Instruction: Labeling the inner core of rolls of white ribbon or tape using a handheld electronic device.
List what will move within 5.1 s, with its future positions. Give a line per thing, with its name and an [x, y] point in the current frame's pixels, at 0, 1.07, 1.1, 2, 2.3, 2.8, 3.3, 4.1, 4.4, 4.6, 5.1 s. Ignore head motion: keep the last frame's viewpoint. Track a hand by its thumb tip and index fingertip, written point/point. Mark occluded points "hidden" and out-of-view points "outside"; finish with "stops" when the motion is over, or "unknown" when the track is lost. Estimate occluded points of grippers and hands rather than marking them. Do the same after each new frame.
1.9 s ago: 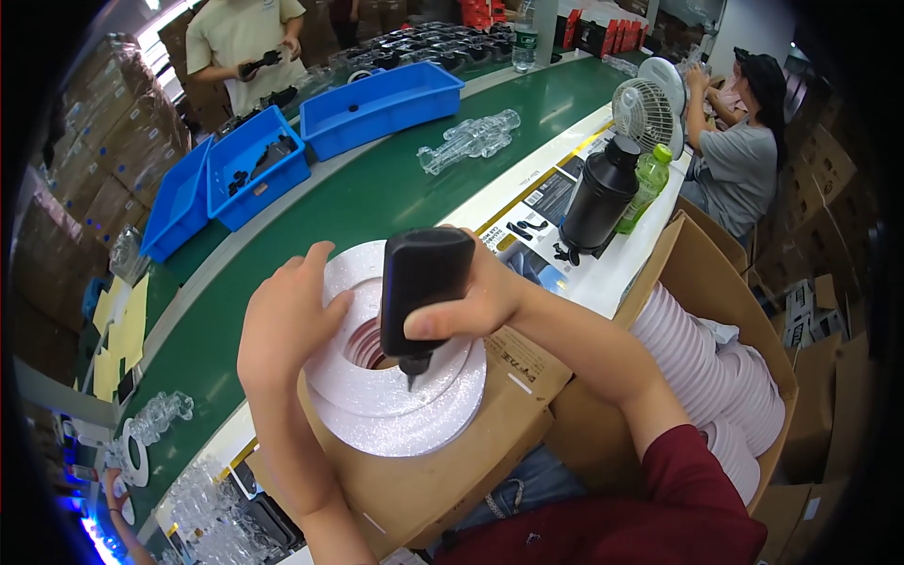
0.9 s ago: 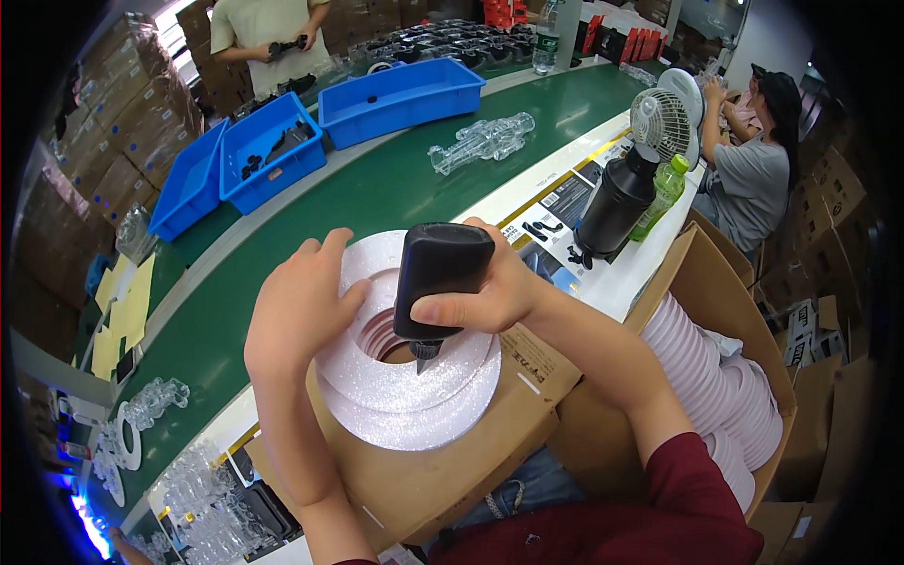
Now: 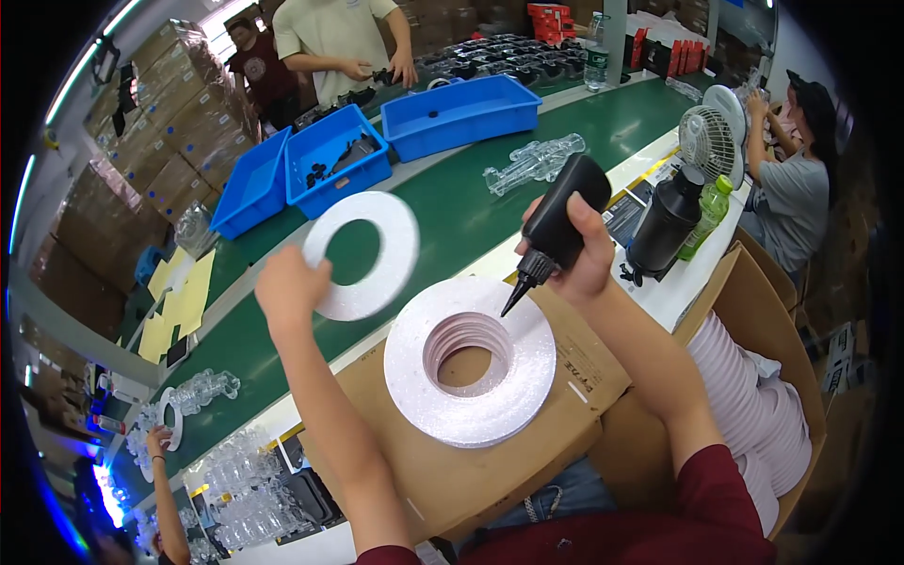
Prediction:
black glue bottle with nozzle: [562, 223] [571, 225] [572, 226] [565, 230] [575, 219] [581, 211] [578, 220] stops
flat white ring: [360, 256] [460, 280] stops
left hand: [326, 269]/[302, 263] [491, 319]/[454, 299] [491, 320]/[455, 298] [478, 329]/[439, 323] [473, 327]/[439, 320] [472, 324]/[435, 317] [473, 328]/[435, 322] [471, 319]/[436, 308] [470, 324]/[431, 319] stops
right hand: [579, 192]/[532, 204] [556, 223]/[553, 217] [555, 224]/[553, 218] [548, 234]/[547, 226] [557, 218]/[556, 213] [565, 208]/[564, 204] [561, 217]/[562, 213] [557, 209]/[557, 208] [557, 213]/[558, 210] stops

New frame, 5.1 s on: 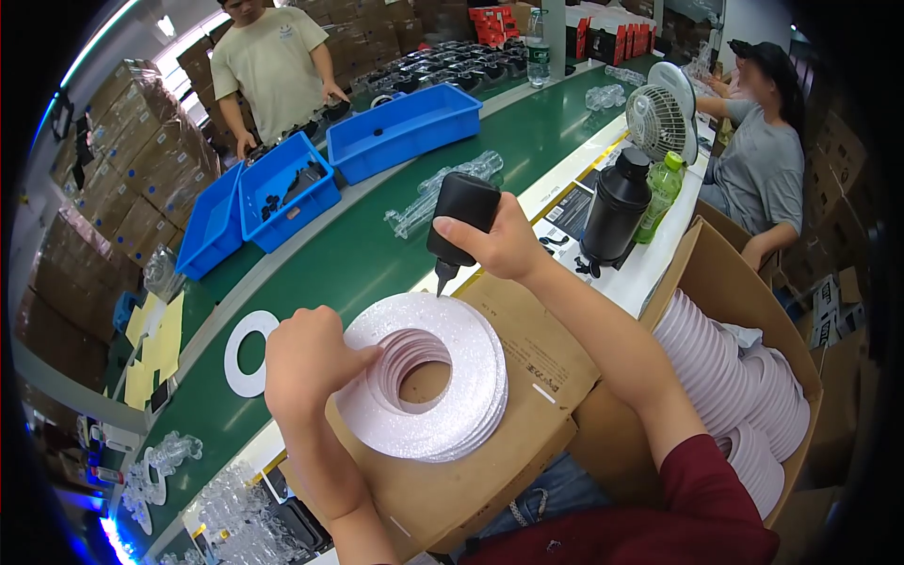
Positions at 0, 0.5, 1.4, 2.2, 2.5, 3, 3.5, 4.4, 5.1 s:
black glue bottle with nozzle: [460, 226] [458, 220] [445, 245] [447, 241] [447, 239] [439, 245] [439, 251] [455, 232] [458, 234]
left hand: [369, 357]/[329, 358] [362, 358]/[321, 360] [333, 314]/[322, 325] [365, 352]/[322, 357] [364, 356]/[328, 356] [362, 362]/[324, 357] [363, 363]/[323, 361] [367, 358]/[335, 338] [365, 359]/[326, 360]
right hand: [437, 227]/[444, 226] [434, 223]/[441, 220] [423, 256]/[429, 244] [423, 250]/[431, 243] [424, 249]/[430, 238] [416, 255]/[421, 242] [415, 263]/[421, 253] [434, 239]/[438, 226] [436, 242]/[440, 232]

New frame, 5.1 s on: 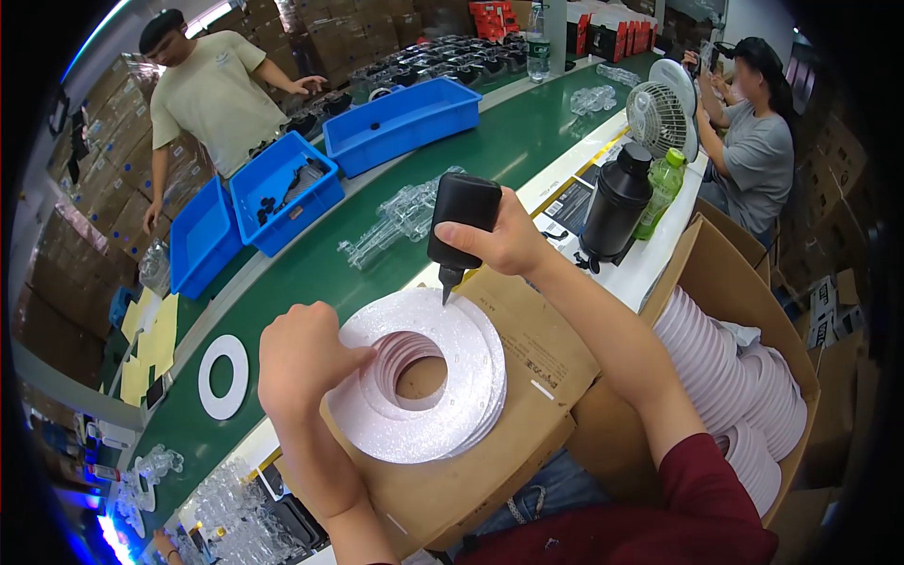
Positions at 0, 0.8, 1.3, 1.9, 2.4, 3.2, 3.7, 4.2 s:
black glue bottle with nozzle: [462, 227] [459, 229] [463, 229] [452, 245] [453, 243] [447, 241] [443, 242] [458, 219]
left hand: [364, 357]/[323, 358] [365, 355]/[330, 345] [363, 358]/[328, 353] [370, 348]/[338, 332] [365, 358]/[330, 347] [376, 348]/[347, 324] [368, 355]/[338, 340] [367, 350]/[342, 326]
right hand: [439, 235]/[444, 225] [436, 238]/[441, 227] [440, 237]/[443, 224] [429, 258]/[433, 245] [429, 257]/[434, 247] [423, 253]/[428, 241] [419, 255]/[425, 244] [434, 223]/[441, 216]

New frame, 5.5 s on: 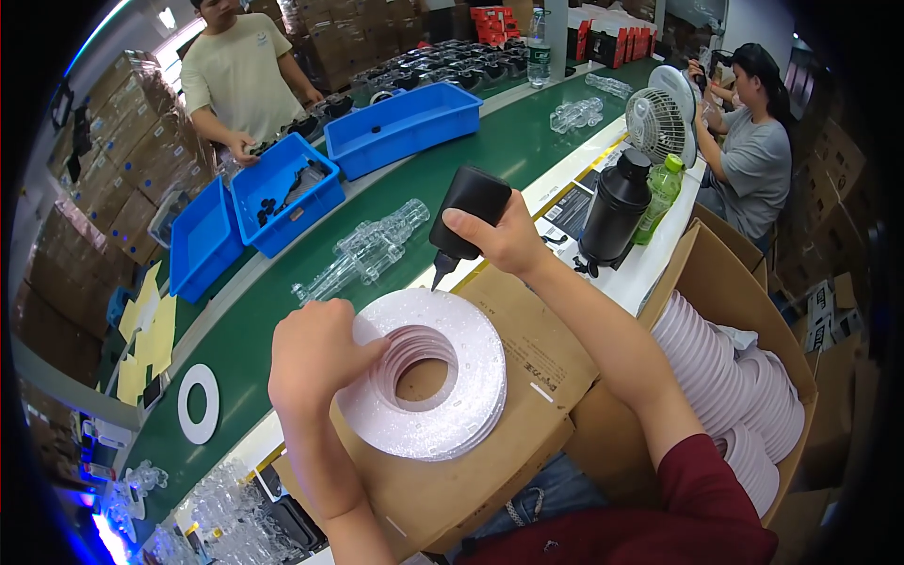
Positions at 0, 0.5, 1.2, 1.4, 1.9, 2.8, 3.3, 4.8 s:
black glue bottle with nozzle: [468, 219] [458, 225] [453, 228] [446, 241] [440, 241] [391, 217] [407, 216] [295, 275]
flat white ring: [418, 371] [414, 373] [412, 371] [412, 371] [411, 370] [219, 342] [216, 359] [257, 355]
left hand: [379, 349]/[344, 338] [373, 355]/[336, 348] [367, 352]/[335, 341] [366, 352]/[337, 339] [362, 349]/[335, 337] [181, 360]/[166, 363] [195, 377]/[186, 388] [309, 265]/[301, 227]
right hand: [445, 219]/[453, 215] [435, 227]/[444, 223] [431, 231]/[438, 225] [422, 250]/[430, 241] [416, 253]/[424, 243] [387, 191]/[376, 196] [385, 215]/[379, 213] [405, 291]/[394, 290]

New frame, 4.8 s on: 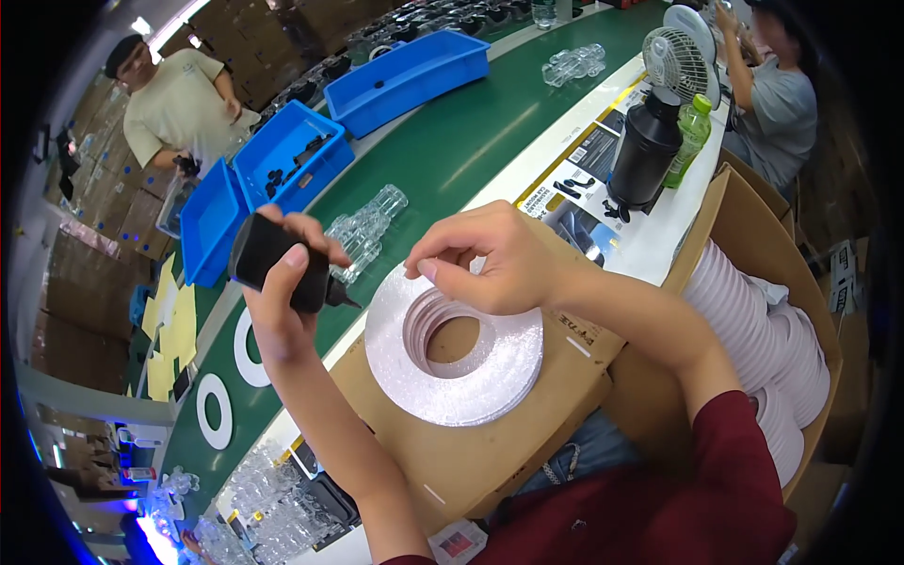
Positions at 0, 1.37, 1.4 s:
black glue bottle with nozzle: [285, 267] [326, 279] [326, 280]
left hand: [298, 252]/[286, 203] [265, 231]/[320, 259] [265, 233]/[319, 260]
right hand: [429, 268]/[415, 267] [460, 262]/[449, 260] [460, 263]/[450, 261]

